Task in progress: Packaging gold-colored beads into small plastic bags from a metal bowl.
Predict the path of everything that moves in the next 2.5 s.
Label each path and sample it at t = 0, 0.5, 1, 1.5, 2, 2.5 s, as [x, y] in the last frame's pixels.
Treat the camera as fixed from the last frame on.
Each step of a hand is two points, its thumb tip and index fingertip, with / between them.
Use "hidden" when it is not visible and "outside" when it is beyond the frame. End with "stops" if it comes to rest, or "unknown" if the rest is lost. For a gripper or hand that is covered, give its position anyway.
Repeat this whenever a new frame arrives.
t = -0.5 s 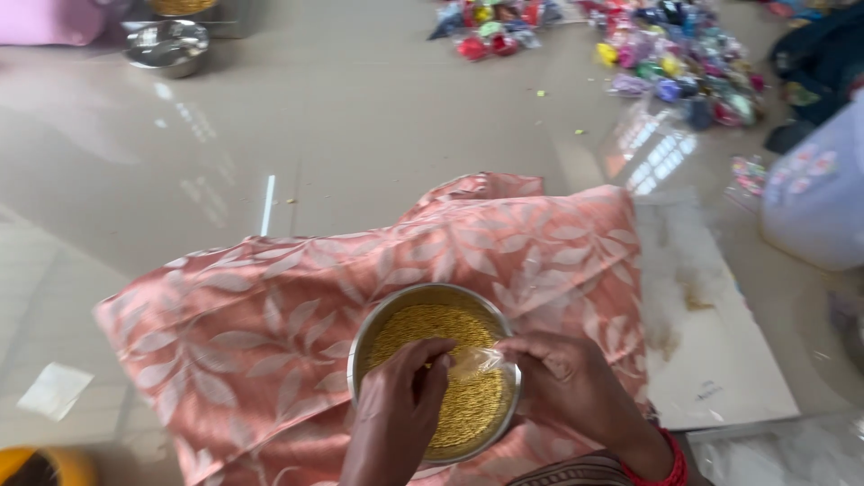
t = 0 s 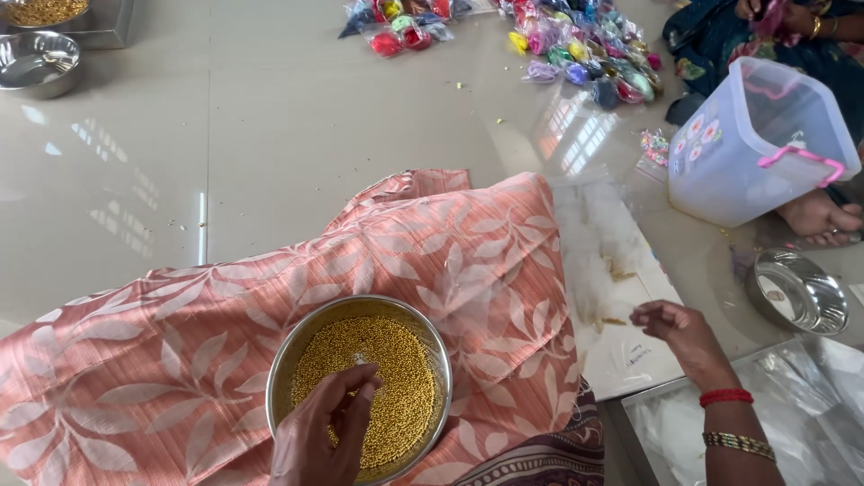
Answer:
small clear plastic bag of gold beads: [614, 319] [600, 319] [595, 311] stops
right hand: [644, 322]/[636, 312] [622, 321]/[615, 320] [599, 337]/[623, 317] [594, 347]/[605, 337] [567, 329]/[587, 321] [611, 377]/[623, 342]

